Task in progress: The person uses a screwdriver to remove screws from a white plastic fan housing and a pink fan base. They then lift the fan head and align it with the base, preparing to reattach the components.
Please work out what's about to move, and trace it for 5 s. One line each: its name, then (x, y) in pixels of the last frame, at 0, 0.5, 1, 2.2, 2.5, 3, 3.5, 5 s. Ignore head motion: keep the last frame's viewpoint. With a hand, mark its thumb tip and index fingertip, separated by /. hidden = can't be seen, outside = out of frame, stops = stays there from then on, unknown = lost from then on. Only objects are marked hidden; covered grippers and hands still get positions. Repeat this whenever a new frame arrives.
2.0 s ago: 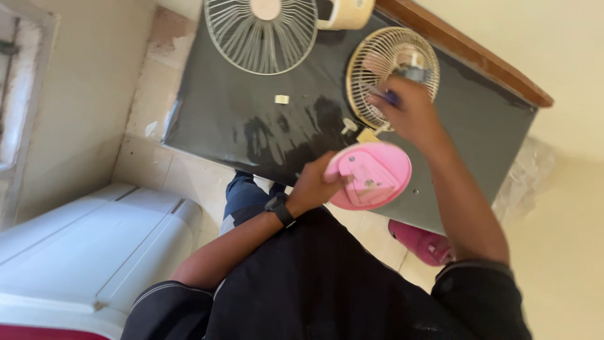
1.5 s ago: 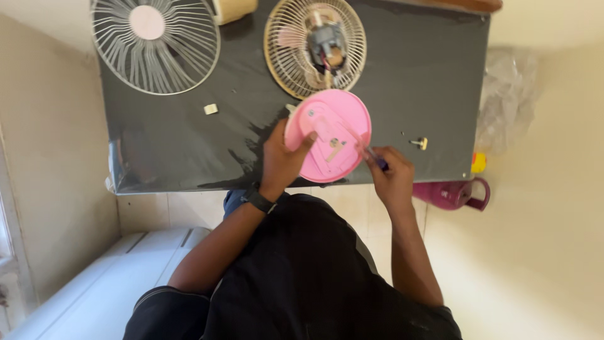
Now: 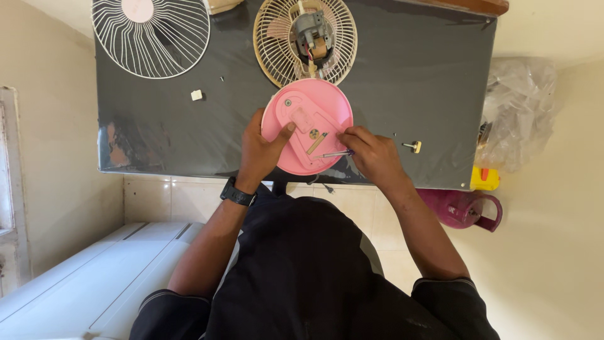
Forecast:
right hand: (353, 145)/(341, 136) (350, 145)/(342, 137) (338, 138)/(348, 140) (348, 145)/(342, 135) (344, 143)/(345, 137) (345, 148)/(344, 134) stops

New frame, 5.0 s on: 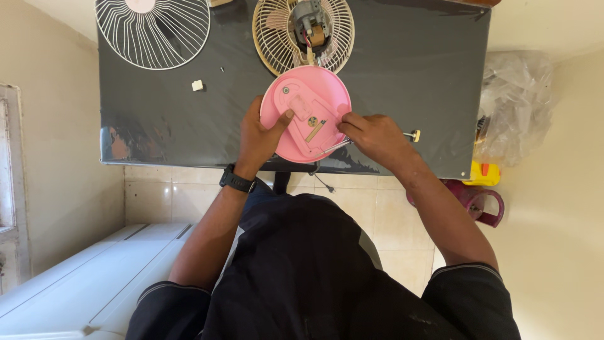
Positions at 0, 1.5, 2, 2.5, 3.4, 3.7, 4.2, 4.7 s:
blue-handled screwdriver: (343, 144) (339, 142) (345, 136) (386, 135) (371, 139) stops
right hand: (350, 134)/(342, 128) (351, 135)/(344, 125) (347, 137)/(345, 120) (386, 143)/(385, 127) (370, 145)/(371, 136) stops

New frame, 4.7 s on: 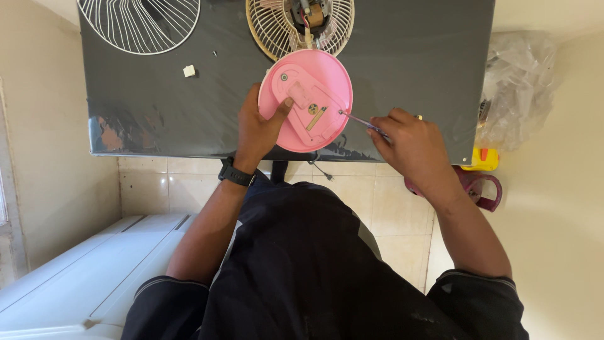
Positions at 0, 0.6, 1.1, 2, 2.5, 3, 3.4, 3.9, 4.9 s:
blue-handled screwdriver: (372, 127) (367, 121) (371, 123) (366, 111) (368, 114) (362, 113) stops
right hand: (370, 133)/(374, 125) (366, 130)/(385, 132) (375, 130)/(382, 125) (375, 119)/(377, 114) (373, 112)/(383, 113) (373, 124)/(376, 117) (360, 117)/(375, 117) (374, 126)/(378, 119) (381, 123)/(373, 112)

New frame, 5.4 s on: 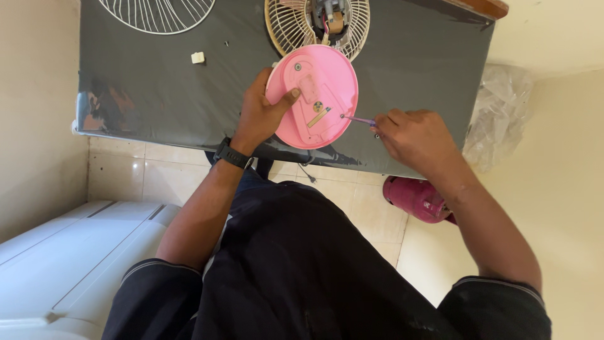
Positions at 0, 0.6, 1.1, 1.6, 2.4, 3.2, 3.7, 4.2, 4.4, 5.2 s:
round pink fan base: (311, 96) (313, 97) (311, 90) (310, 87) (291, 88) (312, 88) (315, 95) stops
blue-handled screwdriver: (370, 122) (372, 121) (367, 115) (370, 59) (226, 22) (338, 133) (323, 142) (310, 154) (304, 151) (303, 147)
small metal screw: (342, 116) (342, 115) (340, 108) (337, 102) (319, 98) (342, 103) (343, 112) stops
left hand: (298, 90)/(289, 75) (298, 92)/(291, 75) (296, 84)/(289, 66) (293, 82)/(284, 71) (274, 81)/(263, 74) (296, 79)/(287, 64) (299, 86)/(291, 73) stops
right hand: (375, 131)/(382, 126) (370, 125)/(380, 121) (373, 124)/(382, 123) (386, 81)/(397, 67) (235, 40)/(239, 29) (324, 131)/(325, 121) (309, 141)/(315, 135) (315, 146)/(314, 139) (317, 148)/(314, 139) (309, 143)/(315, 142)

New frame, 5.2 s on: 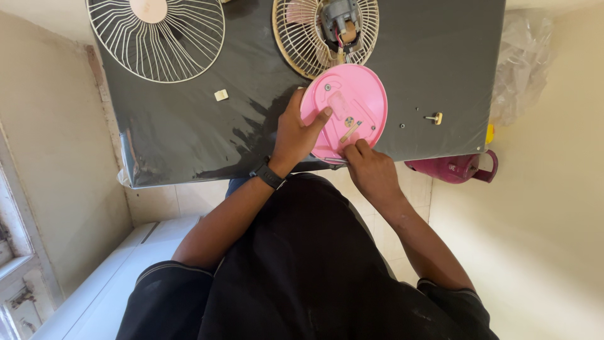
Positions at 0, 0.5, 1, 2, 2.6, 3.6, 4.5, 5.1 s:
blue-handled screwdriver: (340, 161) (349, 170) (342, 168) (384, 175) (378, 172) (375, 171) (369, 166) (366, 168)
right hand: (344, 155)/(350, 154) (355, 162)/(348, 154) (351, 159)/(350, 155) (386, 180)/(386, 172) (379, 179)/(379, 169) (374, 181)/(380, 171) (373, 172)/(386, 174) (369, 178)/(379, 173)

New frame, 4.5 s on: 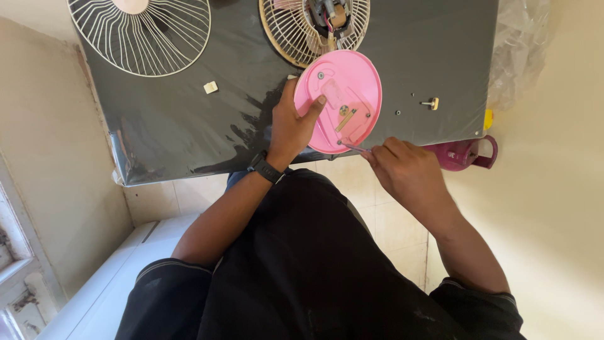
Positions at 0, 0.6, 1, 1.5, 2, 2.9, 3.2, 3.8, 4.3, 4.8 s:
blue-handled screwdriver: (364, 151) (362, 153) (365, 155) (359, 148) (364, 152) (361, 152) (360, 151) (361, 150) (360, 152) (394, 149)
small metal screw: (367, 115) (367, 118) (366, 115) (365, 116) (366, 116) (365, 117) (365, 117) (365, 118) (366, 122) (363, 132)
right hand: (368, 157)/(382, 158) (365, 163)/(374, 158) (369, 169)/(375, 155) (371, 155)/(373, 154) (374, 163)/(379, 149) (366, 163)/(373, 153) (361, 161)/(371, 156) (371, 161)/(369, 154) (362, 161)/(368, 155) (390, 156)/(397, 142)

